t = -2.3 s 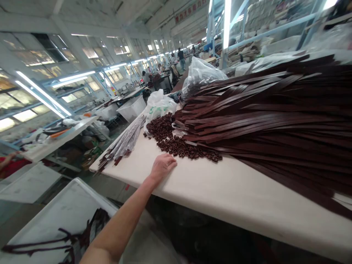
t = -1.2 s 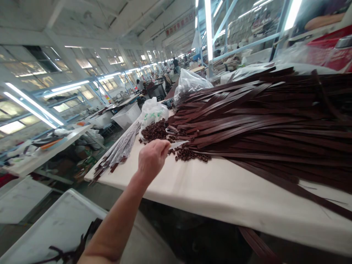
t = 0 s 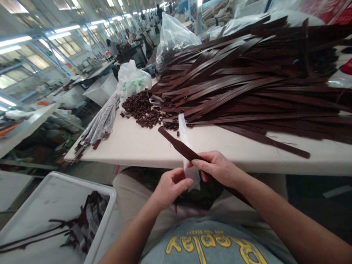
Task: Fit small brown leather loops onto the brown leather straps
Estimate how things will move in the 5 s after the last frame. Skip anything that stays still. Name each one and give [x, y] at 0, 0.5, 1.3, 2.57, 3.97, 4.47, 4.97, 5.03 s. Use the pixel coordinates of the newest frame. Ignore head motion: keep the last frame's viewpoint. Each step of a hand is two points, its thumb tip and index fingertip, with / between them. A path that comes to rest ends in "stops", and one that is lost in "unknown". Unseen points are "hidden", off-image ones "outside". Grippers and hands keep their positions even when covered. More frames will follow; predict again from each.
translucent white sleeve: [187, 150] [192, 148] [195, 147] [195, 155] [146, 182] [139, 185] [146, 182] [153, 181]
brown leather strap: [201, 162] [251, 181] [243, 213] [230, 196] [176, 198] [170, 199] [174, 195] [178, 194]
left hand: [192, 179]/[193, 175] [204, 165]/[204, 168] [207, 165]/[205, 170] [214, 173]/[216, 175] [172, 193]/[173, 188] [164, 197]/[167, 185] [156, 187]/[160, 171] [140, 180]/[149, 165]
right hand: [191, 162]/[187, 168] [245, 181]/[242, 191] [258, 229]/[257, 238] unknown

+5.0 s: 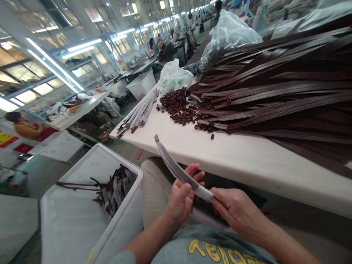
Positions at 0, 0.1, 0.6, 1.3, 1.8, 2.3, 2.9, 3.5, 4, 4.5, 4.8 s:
translucent white sleeve: [179, 172] [184, 173] [206, 184] [236, 209] [263, 214] [306, 247] outside outside hidden hidden hidden
brown leather strap: [203, 193] [207, 194] [220, 198] [216, 193] [228, 193] [318, 255] [286, 241] [275, 222] [260, 215] [296, 214] [300, 196]
small brown leather loop: [212, 136] [212, 136] [212, 136] [212, 136] [212, 136] [212, 136] [212, 136] [212, 136] [212, 136] [214, 135] [232, 154]
left hand: [189, 179]/[192, 167] [176, 168]/[182, 157] [209, 194]/[205, 172] [210, 180]/[213, 172] [193, 163]/[189, 154] [255, 207]/[256, 197] [269, 222]/[264, 198] [257, 204]/[252, 210] [248, 211]/[240, 204] [212, 136]/[216, 136] [233, 151]/[236, 151]
right hand: [208, 195]/[217, 211] [211, 197]/[222, 214] [230, 205]/[243, 225] [239, 214]/[248, 231] [275, 221]/[274, 234] unknown

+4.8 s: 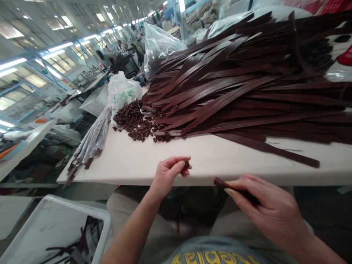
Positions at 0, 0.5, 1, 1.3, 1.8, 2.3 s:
translucent white sleeve: hidden [301, 233] [308, 259] [304, 253] [300, 249] hidden
brown leather strap: [242, 193] [229, 209] [227, 214] [212, 209] [202, 208] [218, 217]
small brown leather loop: [186, 164] [199, 192] [203, 206] [196, 203] [207, 209] [204, 211]
left hand: [184, 162]/[190, 159] [200, 187]/[202, 183] [205, 213]/[204, 202] [195, 205]/[196, 199] [210, 219]/[207, 207] [205, 216]/[204, 205]
right hand: [231, 187]/[226, 188] [214, 200]/[209, 202] [210, 210]/[210, 217] [211, 213]/[211, 211] [207, 213]/[214, 223] [225, 220]/[228, 228]

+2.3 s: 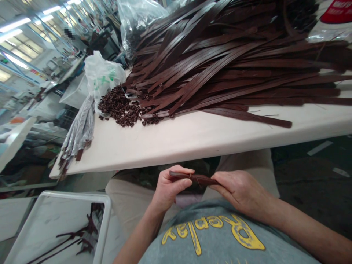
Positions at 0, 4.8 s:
brown leather strap: [205, 180] [229, 182]
small brown leather loop: [193, 177] [164, 163]
left hand: [193, 181]/[193, 172] [161, 164]/[165, 159]
right hand: [210, 182]/[214, 189] [294, 207]/[282, 191]

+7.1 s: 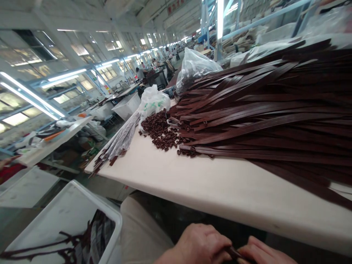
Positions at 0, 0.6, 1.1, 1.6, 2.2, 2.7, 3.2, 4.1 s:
brown leather strap: [234, 254] [256, 251] [283, 248] [269, 258] [251, 255] [245, 254] [240, 261] outside
small brown leather loop: hidden [187, 151] [201, 165] [228, 229] [225, 237] [228, 243] [230, 253] [237, 262]
left hand: [232, 261]/[233, 248] [195, 154]/[195, 145] [202, 168]/[201, 163] [231, 239]/[227, 221] [223, 243]/[222, 233] [227, 249]/[228, 241] [232, 261]/[229, 245] outside/[236, 255]

